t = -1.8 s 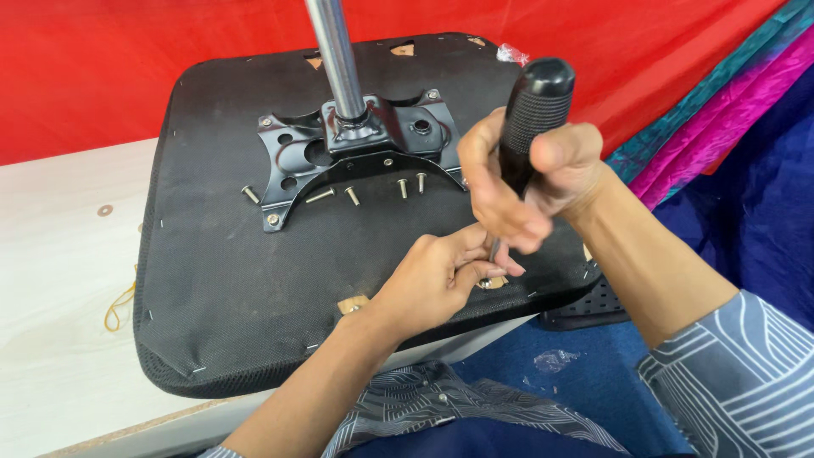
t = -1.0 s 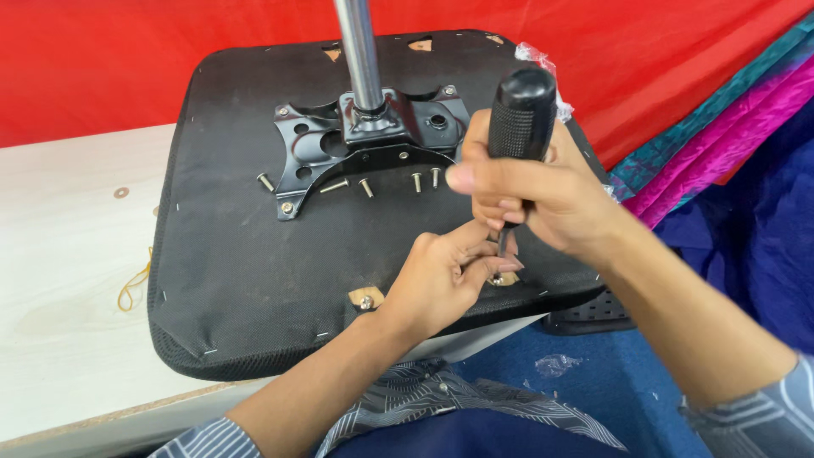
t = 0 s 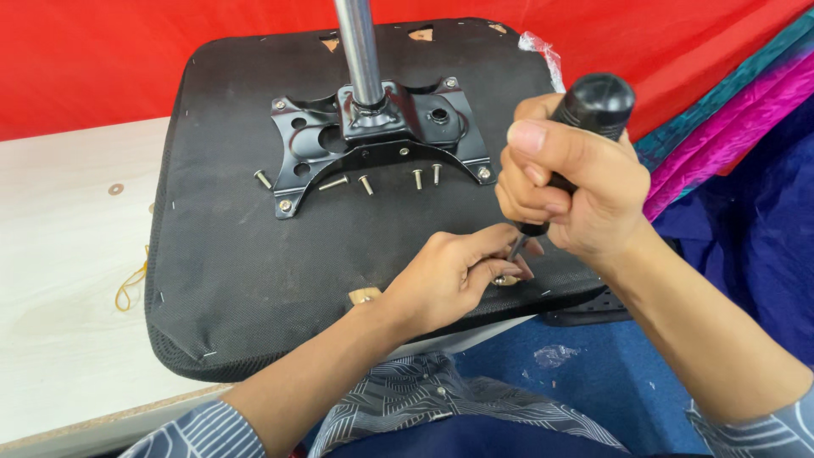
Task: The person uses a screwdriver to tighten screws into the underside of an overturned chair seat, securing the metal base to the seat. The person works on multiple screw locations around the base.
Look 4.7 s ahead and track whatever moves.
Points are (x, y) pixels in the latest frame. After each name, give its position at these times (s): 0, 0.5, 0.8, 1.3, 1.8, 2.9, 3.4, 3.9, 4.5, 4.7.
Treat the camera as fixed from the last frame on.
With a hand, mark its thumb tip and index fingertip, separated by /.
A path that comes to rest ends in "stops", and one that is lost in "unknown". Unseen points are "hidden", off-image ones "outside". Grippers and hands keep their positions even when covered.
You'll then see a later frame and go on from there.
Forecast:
black-handled screwdriver: (567, 165) (579, 176) (549, 159) (563, 164) (570, 138) (776, 136) (792, 141) (800, 149) (791, 147) (793, 145)
silver screw: (436, 173) (436, 173) (436, 173) (436, 173) (436, 173) hidden hidden hidden hidden (615, 235)
left hand: (508, 261)/(526, 249) (495, 271)/(530, 255) (498, 268)/(515, 262) (499, 269)/(519, 263) (539, 259)/(546, 237) (442, 182)/(436, 175) (604, 213)/(627, 208) (596, 244)/(619, 238) (602, 250)/(619, 243) (599, 258)/(618, 227)
right hand: (531, 130)/(553, 172) (732, 119)/(549, 236) (649, 59)/(555, 189) (627, 69)/(539, 160) (513, 115)/(534, 116) (772, 57)/(788, 108) (791, 70)/(809, 105) (802, 67)/outside (791, 69)/(804, 105) (800, 65)/(813, 106)

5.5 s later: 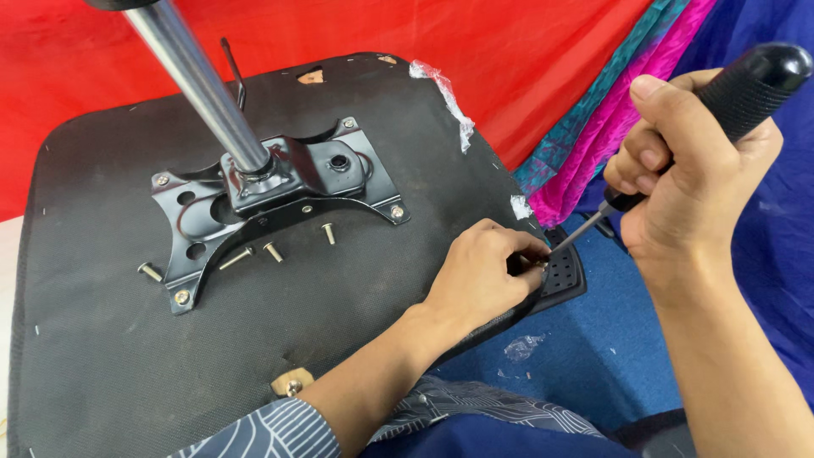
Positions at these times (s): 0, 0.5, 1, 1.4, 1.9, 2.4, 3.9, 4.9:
black-handled screwdriver: (674, 153) (674, 160) (638, 155) (616, 145) (632, 148) (626, 145) (604, 151) (588, 156)
silver screw: (542, 263) (541, 264) hidden hidden hidden hidden hidden (614, 246)
left hand: (537, 273)/(545, 252) (536, 272)/(543, 252) (558, 268)/(547, 248) (549, 267)/(544, 246) (558, 258)/(556, 239) (555, 256)/(559, 233) (551, 248)/(559, 232) (579, 247)/(579, 235)
right hand: (649, 85)/(664, 119) (658, 112)/(677, 130) (608, 137)/(638, 105) (594, 170)/(600, 99) (574, 177)/(592, 147) (596, 196)/(589, 146) (573, 208)/(570, 168) (597, 212)/(559, 167)

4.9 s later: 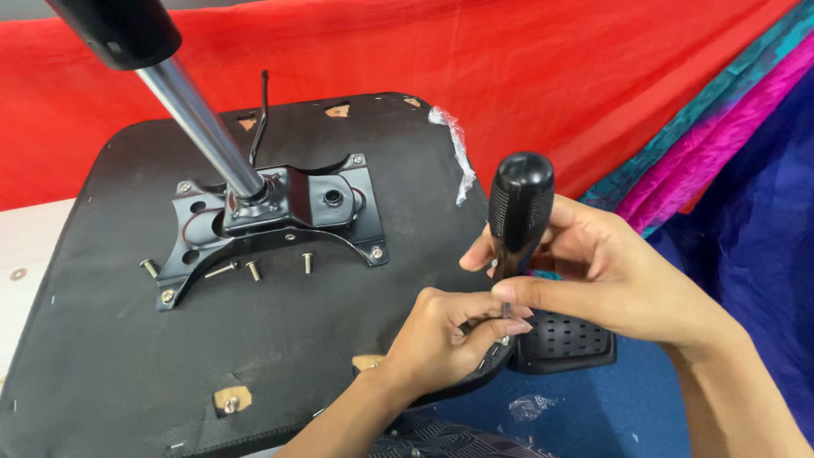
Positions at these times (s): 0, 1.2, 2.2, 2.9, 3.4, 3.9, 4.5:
black-handled screwdriver: (515, 242) (530, 241) (541, 231) (570, 218) (481, 234) (546, 239) (555, 232)
left hand: (518, 323)/(523, 311) (513, 331)/(516, 322) (508, 328)/(516, 311) (511, 352)/(500, 316) (494, 350)/(507, 327) (508, 356)/(503, 323) (516, 354)/(501, 319)
right hand: (512, 299)/(489, 246) (533, 297)/(503, 246) (517, 298)/(515, 249) (501, 272)/(544, 242) (502, 278)/(470, 216) (507, 309)/(519, 252) (529, 302)/(513, 241)

